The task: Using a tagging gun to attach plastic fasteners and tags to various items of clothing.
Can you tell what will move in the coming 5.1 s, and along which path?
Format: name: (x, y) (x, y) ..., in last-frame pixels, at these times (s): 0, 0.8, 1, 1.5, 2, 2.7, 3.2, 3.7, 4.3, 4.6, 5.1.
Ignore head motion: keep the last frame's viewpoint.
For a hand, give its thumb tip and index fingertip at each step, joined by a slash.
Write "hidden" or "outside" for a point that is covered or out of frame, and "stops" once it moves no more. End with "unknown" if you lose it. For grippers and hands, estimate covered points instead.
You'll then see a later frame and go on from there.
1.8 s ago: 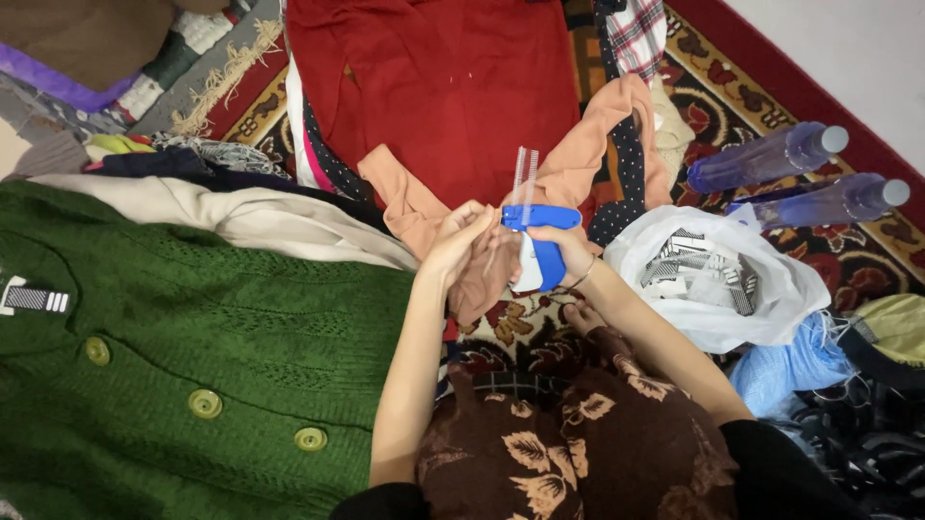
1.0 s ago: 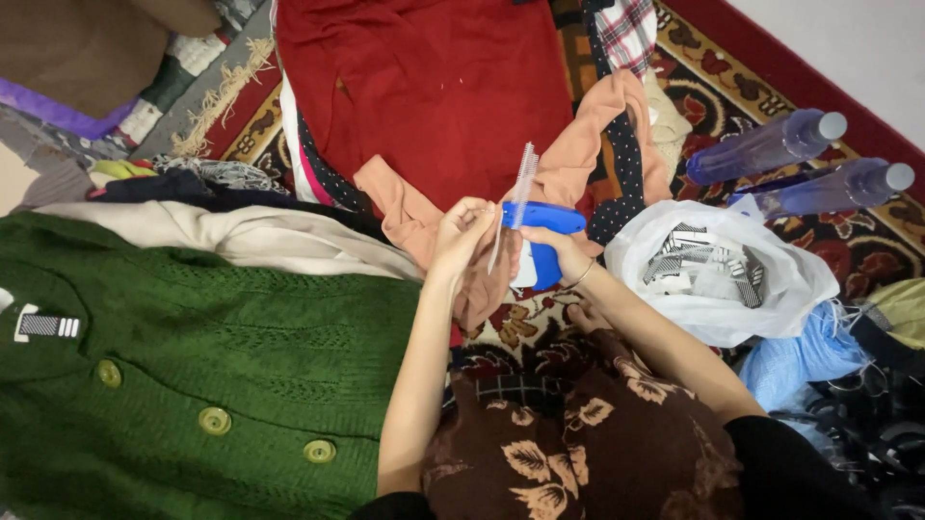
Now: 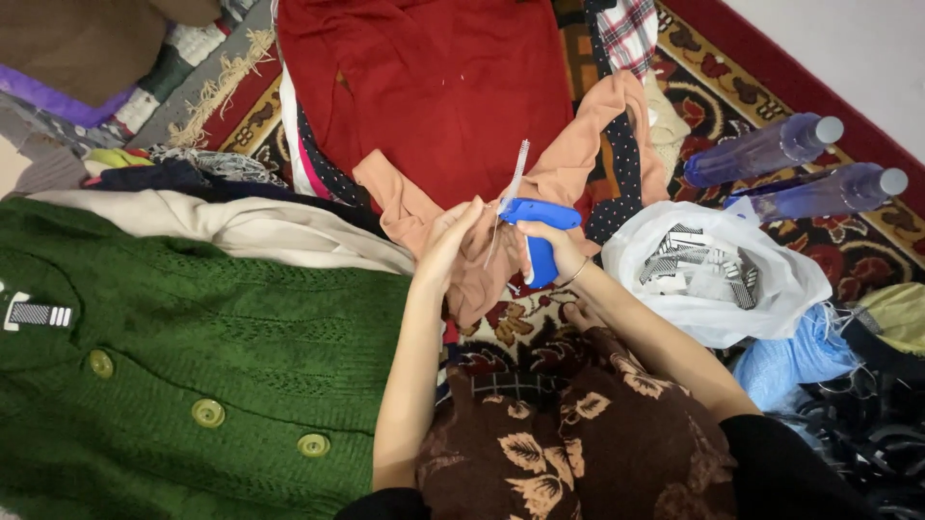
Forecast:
blue tagging gun: (539, 230) (540, 224) (537, 226) (534, 227) (533, 222) (529, 223) (529, 222) (586, 193) (582, 188) (580, 180) (566, 173)
peach top: (488, 250) (480, 254) (480, 256) (479, 253) (478, 251) (478, 251) (479, 252) (491, 234) (491, 235) (496, 231) (494, 226)
black and white striped tag: hidden (477, 217) (490, 221) (494, 219) (487, 212) (490, 221) (488, 223) (473, 231) (475, 217) (488, 230) (486, 245)
left hand: (479, 200)/(494, 209) (459, 200)/(463, 200) (467, 209)/(471, 201) (490, 219)/(481, 196) (462, 206)/(472, 195) (462, 210)/(473, 218) (465, 215)/(473, 221) (444, 215)/(453, 217) (456, 210)/(470, 209) (464, 209)/(474, 202) (425, 218)/(434, 202)
right hand: (519, 222)/(520, 244) (505, 217)/(516, 217) (495, 224)/(511, 218) (496, 224)/(505, 227) (510, 213)/(505, 229) (509, 214)/(504, 230) (512, 206)/(502, 229) (580, 168)/(564, 188) (552, 181)/(559, 177) (541, 193)/(558, 159) (536, 189)/(541, 182)

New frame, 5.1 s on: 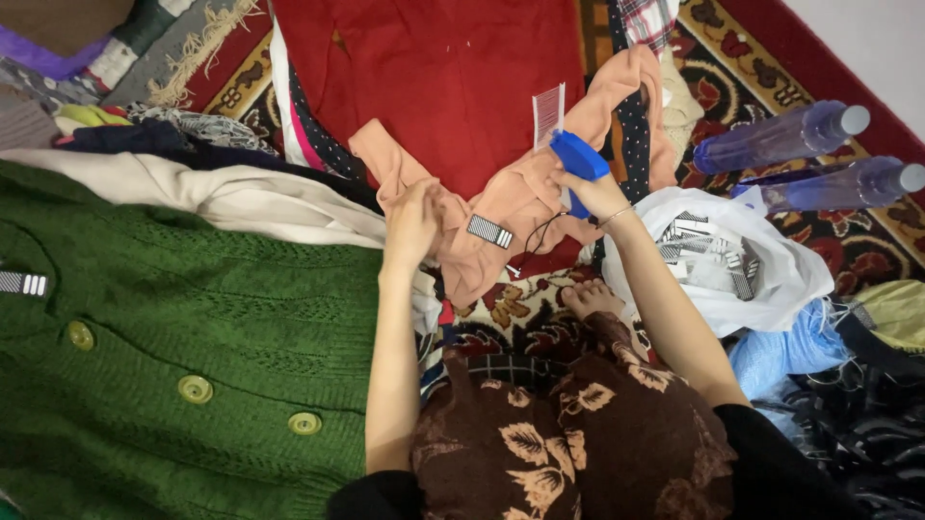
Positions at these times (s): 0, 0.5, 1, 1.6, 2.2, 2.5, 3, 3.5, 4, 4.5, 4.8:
blue tagging gun: (578, 159) (566, 166) (561, 182) (577, 188) (659, 127) (609, 123) (594, 122) (568, 135) (568, 140) (567, 138) (596, 122)
peach top: (502, 212) (503, 212) (501, 215) (506, 216) (498, 187) (492, 178) (492, 185) (491, 183) (493, 183) stops
black and white striped tag: (490, 231) (490, 231) (490, 231) (496, 236) (495, 142) (487, 117) (486, 127) (485, 125) (489, 127) (491, 126) (459, 131)
left hand: (429, 201)/(439, 184) (450, 234)/(472, 188) (434, 236)/(453, 212) (443, 239)/(455, 234) (390, 166)/(389, 187) (409, 163)/(391, 144) (416, 187)/(395, 178) (414, 196)/(394, 160) (412, 186)/(392, 170) (413, 180)/(408, 175) (392, 163)/(393, 152)
right hand: (546, 175)/(552, 168) (541, 194)/(550, 178) (554, 206)/(550, 178) (587, 212)/(572, 189) (620, 145)/(635, 113) (584, 144)/(594, 122) (559, 135)/(578, 108) (562, 155)/(575, 133) (559, 161)/(577, 129) (571, 159)/(573, 130) (557, 138)/(570, 130)

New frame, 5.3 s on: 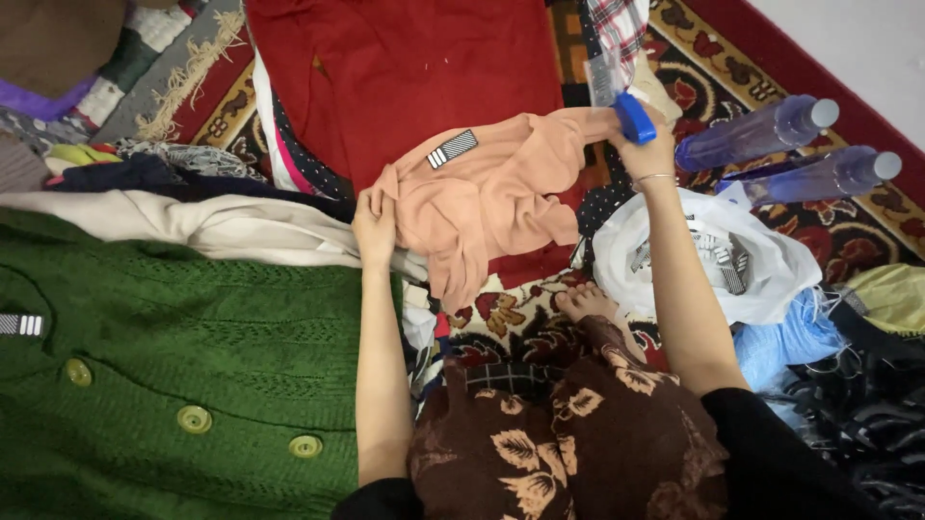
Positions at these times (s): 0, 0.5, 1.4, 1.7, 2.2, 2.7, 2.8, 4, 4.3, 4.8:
blue tagging gun: (634, 120) (630, 137) (619, 149) (603, 139) (545, 151) (560, 146) (565, 144) (540, 179) (549, 187) (534, 198)
peach top: (481, 188) (485, 189) (487, 188) (486, 188) (479, 197) (473, 201) (472, 203) (480, 210) (483, 212) (454, 236)
black and white striped tag: (452, 147) (457, 147) (454, 147) (454, 146) (452, 146) (446, 157) (444, 157) (443, 163) (440, 179) hidden
left hand: (389, 194)/(386, 189) (396, 190)/(394, 185) (394, 192)/(391, 185) (396, 202)/(390, 191) (447, 244)/(395, 177) (417, 204)/(394, 189) (410, 202)/(384, 181) (473, 228)/(442, 207) (480, 235)/(450, 208) (452, 253)/(413, 219)
right hand: (602, 130)/(628, 103) (592, 153)/(618, 125) (587, 162)/(599, 144) (573, 150)/(596, 107) (545, 165)/(544, 123) (541, 170)/(557, 143) (541, 167)/(559, 142) (507, 194)/(520, 167) (513, 201)/(530, 192) (504, 225)/(513, 212)

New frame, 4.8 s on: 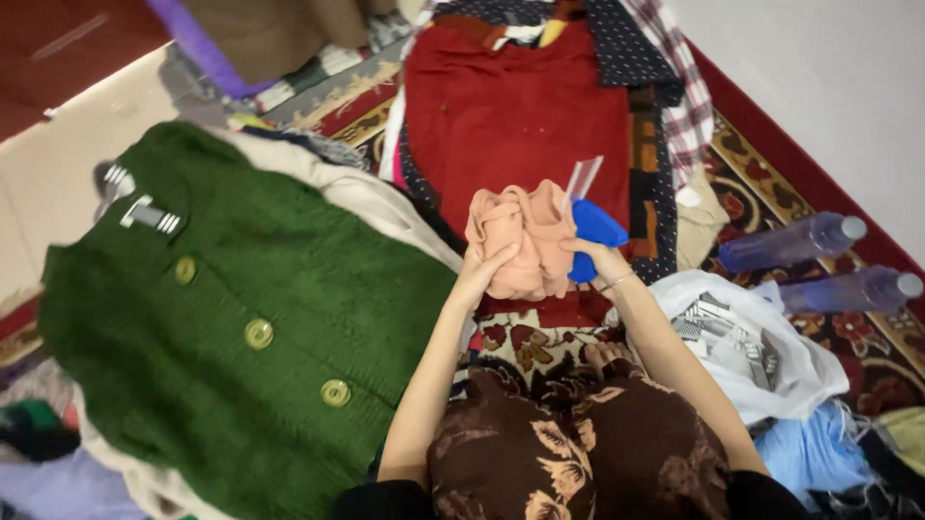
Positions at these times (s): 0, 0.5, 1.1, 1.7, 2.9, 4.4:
blue tagging gun: (594, 230) (532, 217) (368, 245) (327, 257) (342, 246) (166, 91)
peach top: (520, 241) (454, 251) (321, 326) (320, 367) (307, 369) (191, 267)
black and white striped tag: hidden hidden hidden (240, 344) (229, 351) (129, 224)
left hand: (520, 245)/(491, 219) (443, 252)/(422, 229) (271, 335)/(286, 312) (271, 392)/(256, 392) (208, 427)/(203, 427) (20, 310)/(4, 298)
right hand: (564, 244)/(572, 241) (496, 251)/(500, 222) (347, 283)/(346, 254) (328, 298)/(317, 273) (345, 273)/(336, 250) (176, 110)/(169, 94)

